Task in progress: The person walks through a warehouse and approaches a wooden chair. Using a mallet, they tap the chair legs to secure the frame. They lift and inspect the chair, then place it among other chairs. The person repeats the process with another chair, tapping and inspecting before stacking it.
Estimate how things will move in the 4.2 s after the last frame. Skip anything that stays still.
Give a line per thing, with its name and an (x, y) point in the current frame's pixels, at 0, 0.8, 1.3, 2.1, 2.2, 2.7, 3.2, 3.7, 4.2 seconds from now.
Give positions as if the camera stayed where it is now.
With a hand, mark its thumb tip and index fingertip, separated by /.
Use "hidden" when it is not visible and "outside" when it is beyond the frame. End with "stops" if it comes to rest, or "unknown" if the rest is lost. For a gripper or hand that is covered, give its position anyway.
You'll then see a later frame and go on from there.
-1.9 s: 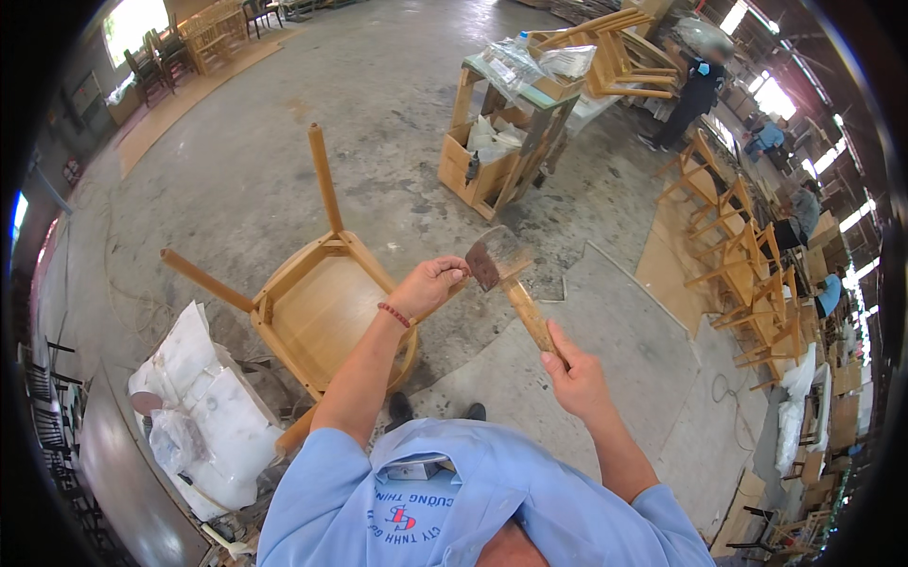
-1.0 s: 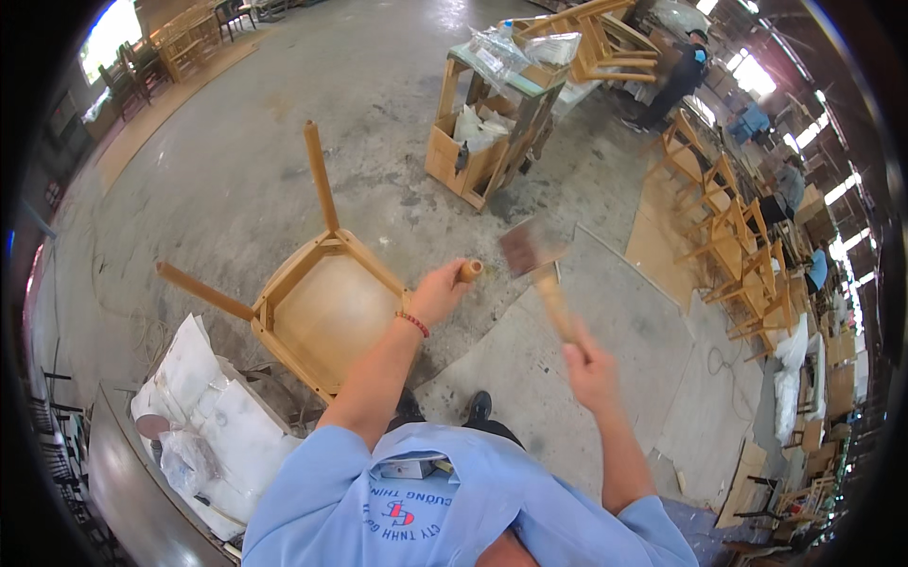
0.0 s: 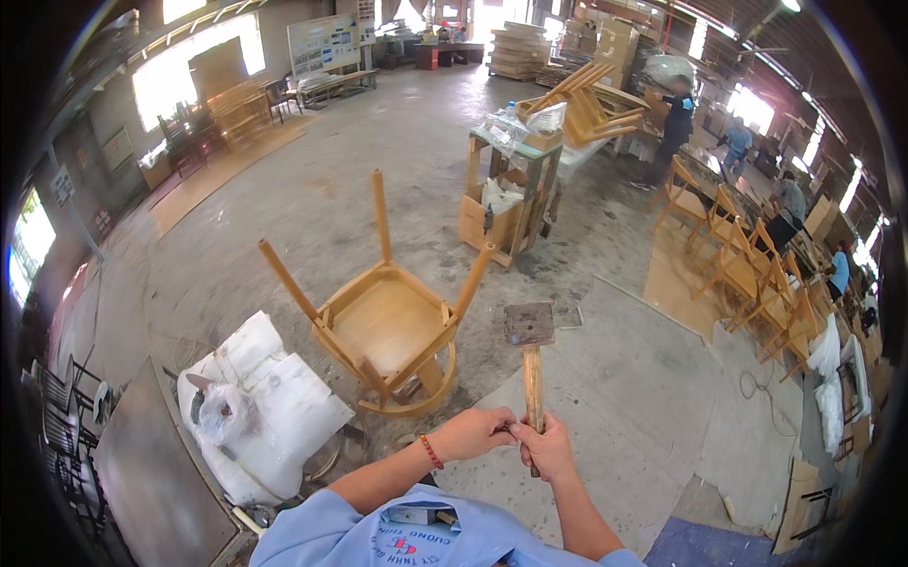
mallet with wooden handle: (531, 357) (429, 353) (437, 366) (414, 375) (411, 371) (400, 367) (434, 371) (397, 379) (296, 386)
left hand: (511, 437)/(510, 423) (405, 418)/(409, 413) (367, 350)/(375, 353) (373, 356)/(380, 355) (374, 357)/(383, 355) (375, 362)/(380, 354) (388, 368)/(383, 356) (367, 376)/(361, 368) (209, 400)/(228, 400)
right hand: (516, 424)/(524, 425) (415, 412)/(423, 414) (433, 432)/(436, 433) (433, 436)/(438, 420) (435, 433)/(443, 408) (435, 423)/(442, 395) (467, 430)/(473, 404) (435, 421)/(427, 393) (313, 413)/(318, 408)

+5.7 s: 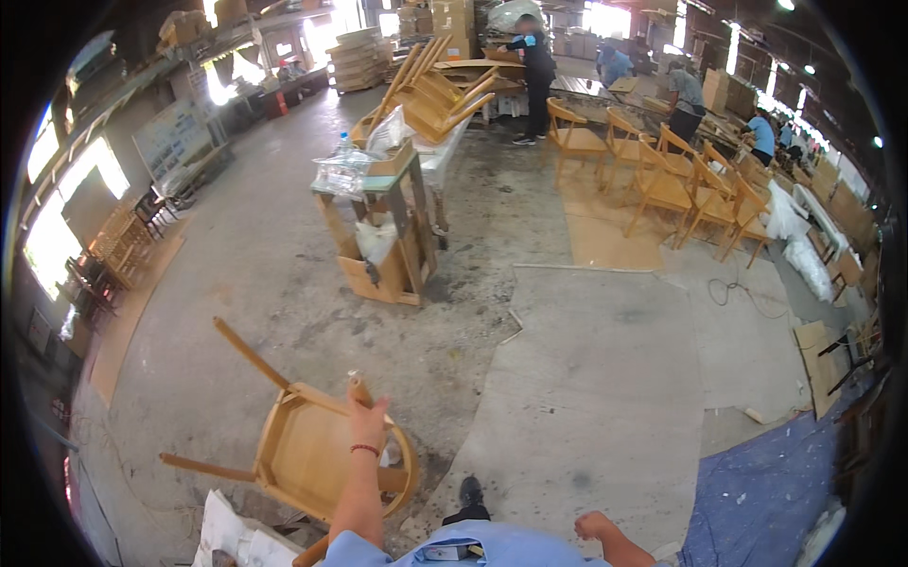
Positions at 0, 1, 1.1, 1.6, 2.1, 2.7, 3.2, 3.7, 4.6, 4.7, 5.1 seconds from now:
light wooden chair with curved backrest: (315, 451) (309, 462) (309, 465) (328, 460) (520, 531) outside hidden hidden hidden hidden hidden
left hand: (382, 397)/(355, 383) (323, 543)/(308, 528) (318, 547)/(303, 530) (343, 444)/(337, 444) unknown
right hand: (576, 530)/(575, 531) (591, 559)/(593, 557) outside outside outside outside unknown

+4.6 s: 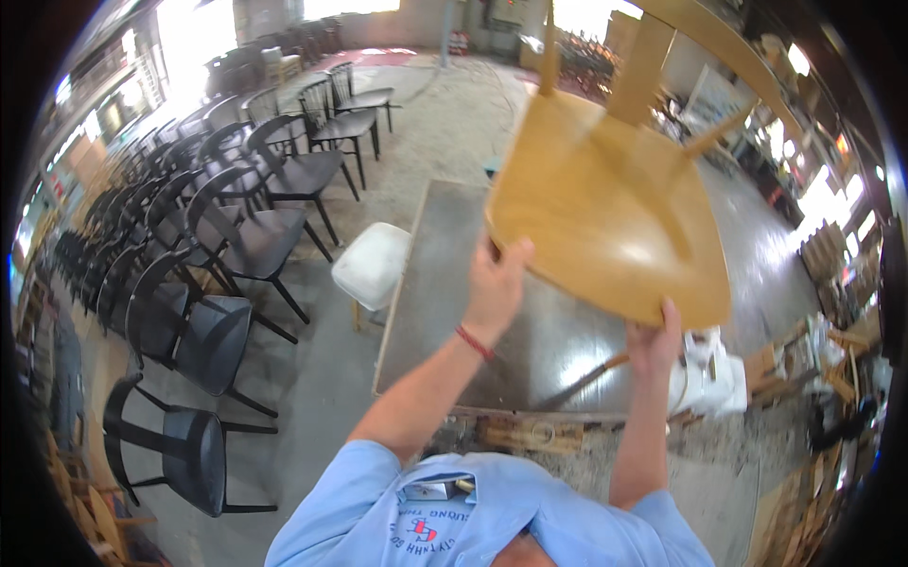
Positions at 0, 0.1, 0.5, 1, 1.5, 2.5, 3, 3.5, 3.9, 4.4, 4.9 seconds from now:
light wooden chair with curved backrest: (610, 213) (612, 202) (610, 208) (608, 195) (608, 193) (609, 188) (613, 189) (616, 190) (615, 183) (692, 274) (753, 448)
left hand: (525, 239)/(522, 218) (526, 216)/(522, 202) (495, 191)/(493, 191) (498, 190)/(492, 193) (519, 203)/(505, 189) (555, 210)/(539, 196) (443, 162)/(444, 172) (429, 212)/(431, 216) (488, 169)/(491, 169) (433, 210)/(476, 203) (698, 398)/(700, 334)
right hand: (669, 301)/(658, 283) (663, 272)/(653, 258) (695, 275)/(674, 289) (701, 251)/(689, 249) (701, 250)/(689, 251) (745, 127)/(755, 119) unknown

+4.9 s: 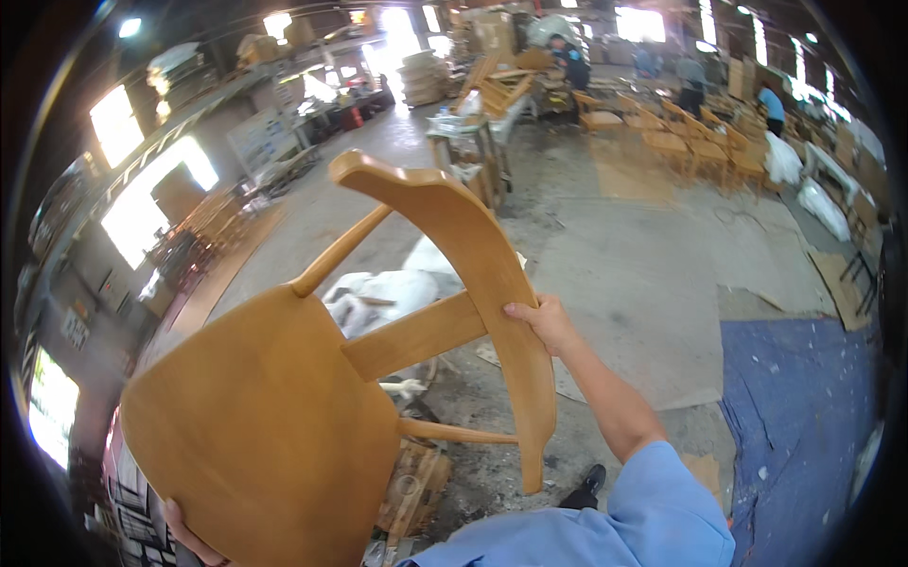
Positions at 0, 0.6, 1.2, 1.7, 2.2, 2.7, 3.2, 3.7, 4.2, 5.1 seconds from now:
light wooden chair with curved backrest: (263, 432) (585, 266) (677, 227) (710, 194) (743, 187) (773, 192) (787, 212) (792, 217) (796, 210) (801, 205)
left hand: (179, 511)/(169, 478) (569, 204)/(559, 199) (668, 161)/(671, 168) (694, 156)/(693, 159) (733, 151)/(732, 153) (768, 159)/(766, 162) (788, 185)/(785, 188) (790, 186)/(789, 190) (783, 179)/(781, 181) (794, 179)/(788, 178)
right hand: (507, 307)/(506, 301) (733, 293)/(731, 296) (774, 292)/(775, 300) (789, 222)/(791, 227) (799, 213)/(801, 219) (816, 212)/(818, 217) (808, 208)/(810, 214) (799, 190)/(798, 196) (817, 207)/(818, 211) (812, 202)/(811, 206)

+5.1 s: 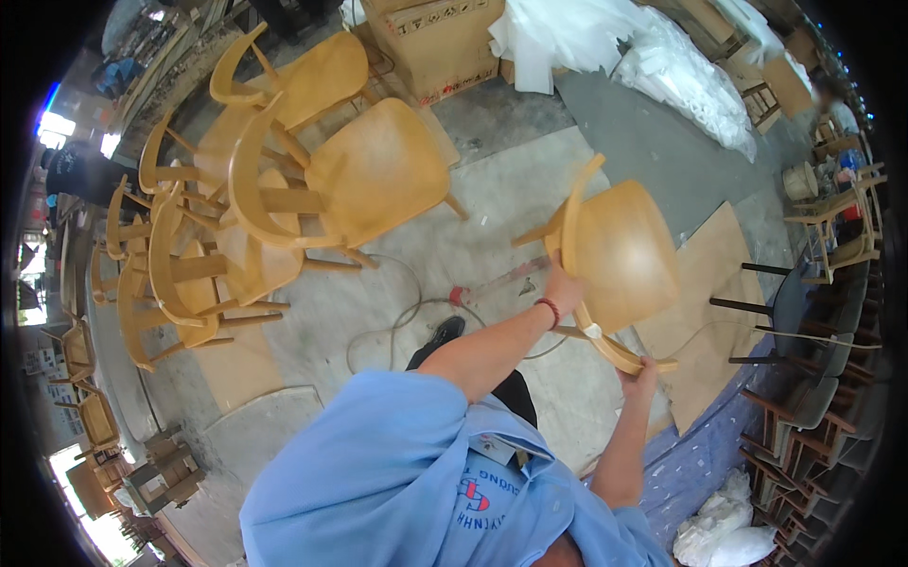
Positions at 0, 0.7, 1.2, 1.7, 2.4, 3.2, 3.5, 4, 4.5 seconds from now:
light wooden chair with curved backrest: (619, 255) (623, 266) (625, 306) (625, 306) (625, 306) (625, 306) (625, 306) hidden hidden
left hand: (585, 275)/(559, 244) (589, 297)/(573, 266) (581, 355)/(585, 339) (586, 517)/(581, 510) outside outside outside outside outside
right hand: (643, 353)/(637, 352) (630, 384)/(629, 382) (472, 528)/(467, 524) outside outside outside outside outside outside

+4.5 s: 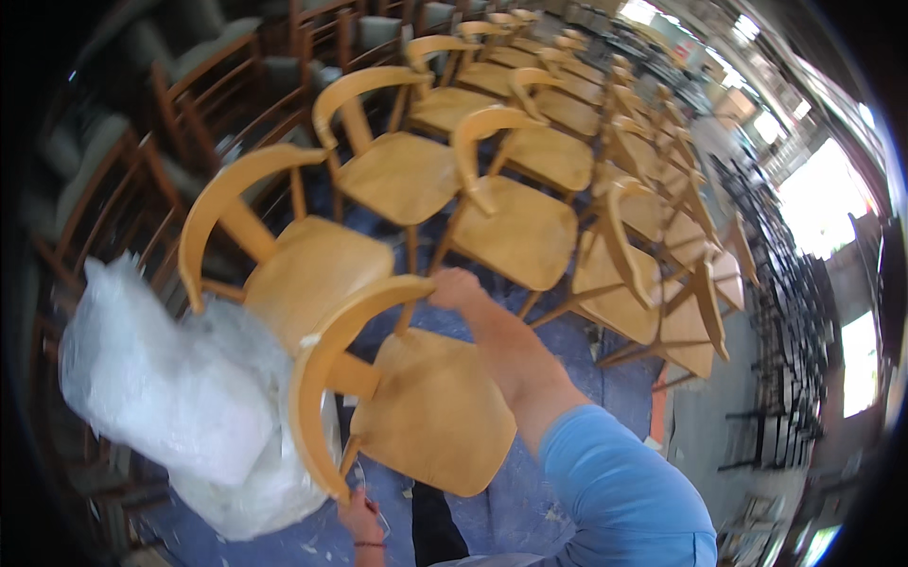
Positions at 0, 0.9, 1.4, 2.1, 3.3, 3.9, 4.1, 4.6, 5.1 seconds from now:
light wooden chair with curved backrest: (430, 411) outside outside hidden hidden hidden hidden hidden hidden
left hand: (359, 489)/(357, 492) (696, 543)/(690, 540) (777, 558)/(773, 559) unknown
right hand: (432, 302)/(438, 289) outside unknown

